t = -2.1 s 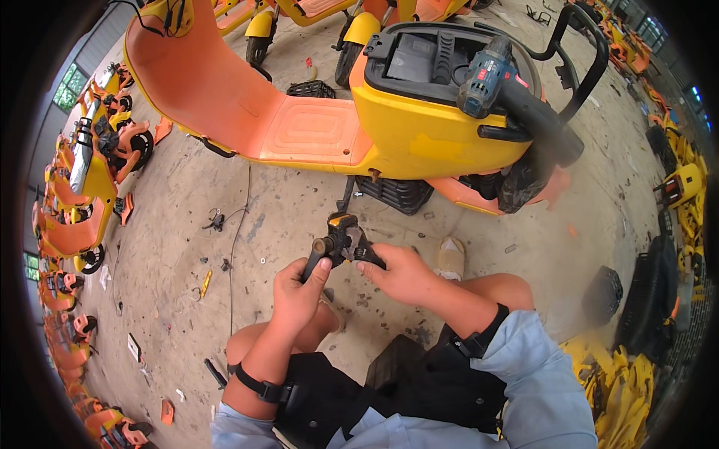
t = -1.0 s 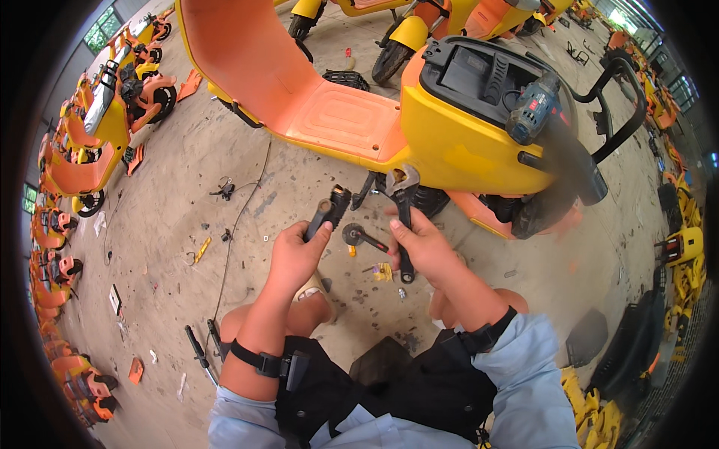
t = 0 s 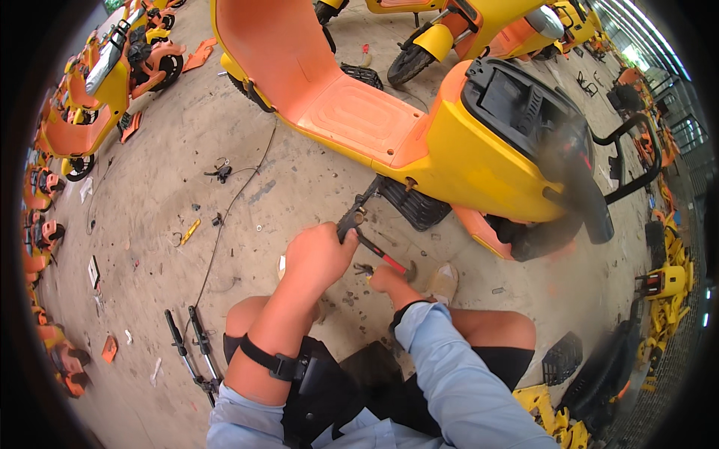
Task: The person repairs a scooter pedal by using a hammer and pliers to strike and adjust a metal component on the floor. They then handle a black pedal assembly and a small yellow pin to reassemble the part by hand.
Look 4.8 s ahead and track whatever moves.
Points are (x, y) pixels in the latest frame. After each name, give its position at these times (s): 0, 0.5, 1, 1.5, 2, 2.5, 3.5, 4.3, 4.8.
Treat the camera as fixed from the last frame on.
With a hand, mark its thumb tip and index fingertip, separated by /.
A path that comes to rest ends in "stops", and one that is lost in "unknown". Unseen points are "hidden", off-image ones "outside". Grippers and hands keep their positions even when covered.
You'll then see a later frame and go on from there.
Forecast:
black pedal with crank arm: (348, 222) (342, 192) (347, 179) (329, 136) (364, 138) (366, 137) (353, 128) (320, 209) (294, 199)
black-handled adjustable wrench: (368, 272) (366, 294) stops
claw hammer with red and black handle: (389, 259) (389, 259) (388, 259) (366, 189) (409, 139) (387, 141) (380, 153) (354, 189) (324, 219)
left hand: (355, 233)/(331, 246) (332, 228)/(322, 239) (329, 214)/(320, 217) (339, 167)/(332, 171) (355, 163)/(358, 169) (377, 178)/(373, 182) (384, 168)/(384, 171) (351, 256)/(350, 261) (335, 261)/(321, 252)
right hand: (376, 282)/(377, 280) (383, 260)/(377, 272) (389, 266)/(385, 272) (370, 200)/(367, 206) (412, 193)/(417, 190) (406, 185)/(412, 187) (410, 183)/(421, 186) (386, 223)/(396, 230) (347, 255)/(355, 263)

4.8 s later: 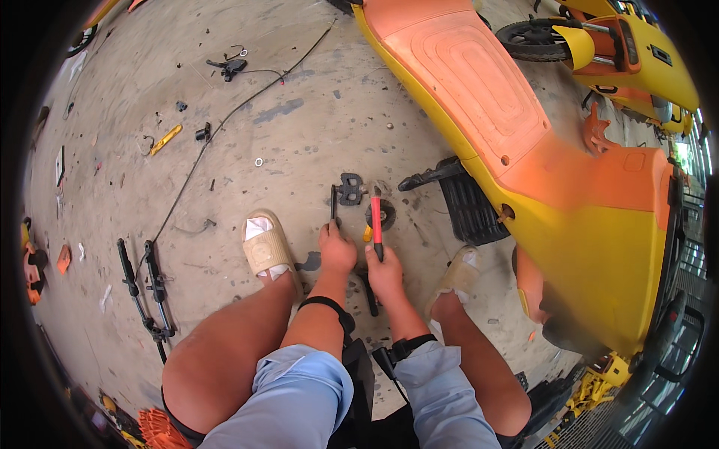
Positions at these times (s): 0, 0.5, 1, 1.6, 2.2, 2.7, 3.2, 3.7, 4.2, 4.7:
black pedal with crank arm: (346, 191) (317, 196) (317, 196) (317, 196) (317, 196) (317, 196) (317, 196) (300, 281) (344, 284) (329, 207)
claw hammer with red and black handle: (377, 230) (407, 213) (375, 225) (358, 202) (418, 190) (391, 179) (402, 221) (394, 235) (383, 246) (386, 230)
left hand: (346, 238)/(331, 219) (338, 255)/(323, 243) (348, 261)/(326, 249) (344, 271)/(330, 268) (348, 277)/(336, 273) (376, 296)/(373, 291) (366, 295)/(360, 292) (355, 283)/(351, 279) (321, 258)/(321, 252) (314, 221)/(302, 216)
right hand: (369, 248)/(374, 258) (381, 228)/(380, 226) (370, 240)/(380, 250) (355, 225)/(366, 233) (373, 208)/(372, 214) (381, 199)/(389, 208) (385, 229)/(389, 242) (385, 248)/(385, 263) (377, 260)/(380, 270) (378, 248)/(380, 257)

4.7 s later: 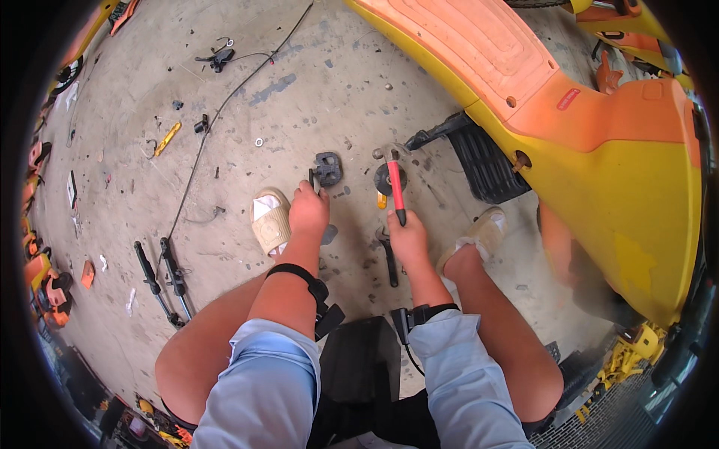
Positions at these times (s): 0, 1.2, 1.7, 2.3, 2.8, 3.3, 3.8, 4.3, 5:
black pedal with crank arm: (324, 171) (308, 164) (306, 167) (318, 162) (314, 168) (307, 164) stops
claw hammer with red and black handle: (397, 193) (382, 150) (406, 151) (377, 198) (376, 172) (350, 201) (343, 193) (379, 191) (351, 166)
left hand: (322, 193)/(309, 189) (320, 185)/(313, 185) (319, 187)/(315, 185) (326, 182)/(322, 181) (320, 187)/(313, 186) stops
right hand: (390, 213)/(394, 223) (362, 176)/(373, 181) (375, 169)/(372, 185) (363, 211)/(374, 215) (358, 199)/(367, 206) (351, 222)/(359, 223) (353, 216)/(355, 205) (363, 198)/(364, 192) (358, 193)/(357, 188)

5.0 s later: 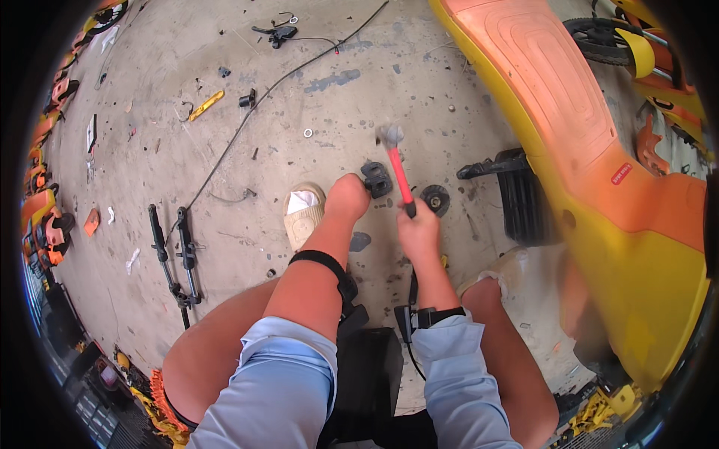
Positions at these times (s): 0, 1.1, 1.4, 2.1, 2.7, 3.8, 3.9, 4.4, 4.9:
black pedal with crank arm: (375, 181) (374, 179) (372, 181) (356, 186) (361, 185) (367, 184) (363, 185) (365, 185) (369, 185)
claw hammer with red and black handle: (402, 183) (407, 207) (396, 220) (403, 210) (397, 217) (502, 120) (573, 133) (532, 125) (478, 133)
left hand: (365, 193)/(357, 191) (362, 193)/(352, 192) (359, 193)/(348, 191) (338, 216)/(328, 213) (355, 216)/(347, 219) (357, 221)/(354, 224) (357, 222)/(353, 225) (359, 227)/(354, 227) (362, 229)/(357, 228)
right hand: (404, 212)/(403, 206) (407, 232)/(412, 235) (388, 240)/(392, 244) (395, 232)/(402, 234) (397, 237)/(408, 232) (478, 165)/(486, 167) (499, 170)/(505, 172) (492, 165)/(481, 175) (459, 163)/(462, 183)

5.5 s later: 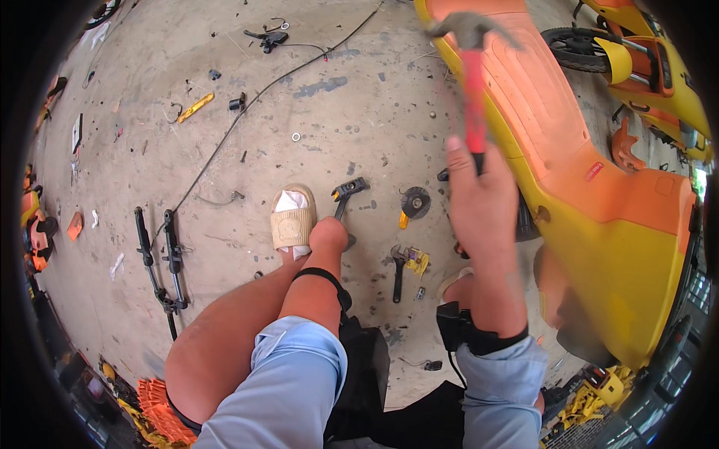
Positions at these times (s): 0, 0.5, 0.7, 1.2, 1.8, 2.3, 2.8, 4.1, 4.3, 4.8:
black pedal with crank arm: (347, 191) (351, 189) (349, 190) (346, 189) (369, 182) (379, 203) (368, 192) (367, 167) (369, 172) (367, 175)
claw hammer with red and black handle: (475, 118) (401, 160) (556, 132) (458, 181) (409, 212) (415, 217) (394, 221) (405, 215) (427, 201) (423, 216)
left hand: (345, 226)/(340, 230) (344, 228)/(340, 230) (341, 228)/(338, 229) (338, 230)/(331, 230) (351, 204)/(339, 205) (357, 216)/(347, 217) (353, 204)/(349, 208) (369, 189)/(360, 196) (368, 192)/(358, 199) (366, 196)/(357, 201)
right hand: (455, 150)/(458, 167) (395, 188)/(409, 199) (452, 163)/(453, 173) (437, 202)/(439, 211) (401, 231)/(403, 240) (405, 234)/(408, 243) (390, 240)/(398, 246) (401, 229)/(406, 236) (418, 217)/(420, 225) (408, 227)/(411, 234)

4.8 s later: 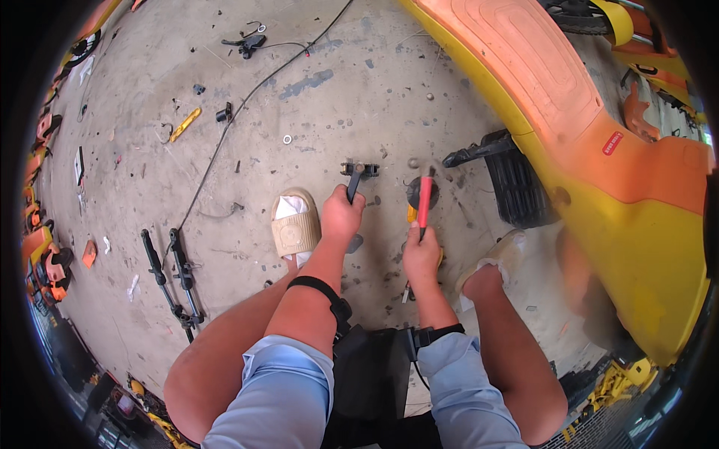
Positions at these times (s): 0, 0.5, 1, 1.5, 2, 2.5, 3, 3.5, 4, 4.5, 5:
black pedal with crank arm: (358, 172) (359, 179) (358, 182) (368, 185) (368, 185) (365, 185) (361, 194) (360, 189) (363, 190) (379, 190) (540, 103)
claw hammer with red and black handle: (424, 208) (402, 199) (423, 174) (433, 164) (403, 220) (484, 193) (442, 181) (415, 219) (406, 218) (420, 216) (683, 265)
left hand: (360, 194)/(352, 201) (361, 197)/(353, 207) (360, 202)/(353, 206) (371, 210)/(360, 211) (371, 206)/(362, 208) (368, 208)/(358, 213) (361, 220)/(351, 223) (357, 220)/(354, 217) (365, 218)/(359, 218) (380, 203)/(369, 215) (486, 139)/(446, 194)
right hand: (409, 222)/(413, 228) (396, 220)/(405, 223) (405, 200)/(412, 206) (417, 185)/(422, 195) (400, 225)/(406, 230) (428, 195)/(427, 201) (429, 201)/(431, 213) (405, 237)/(409, 248) (400, 236)/(404, 247) (411, 231)/(411, 242) (614, 343)/(603, 330)

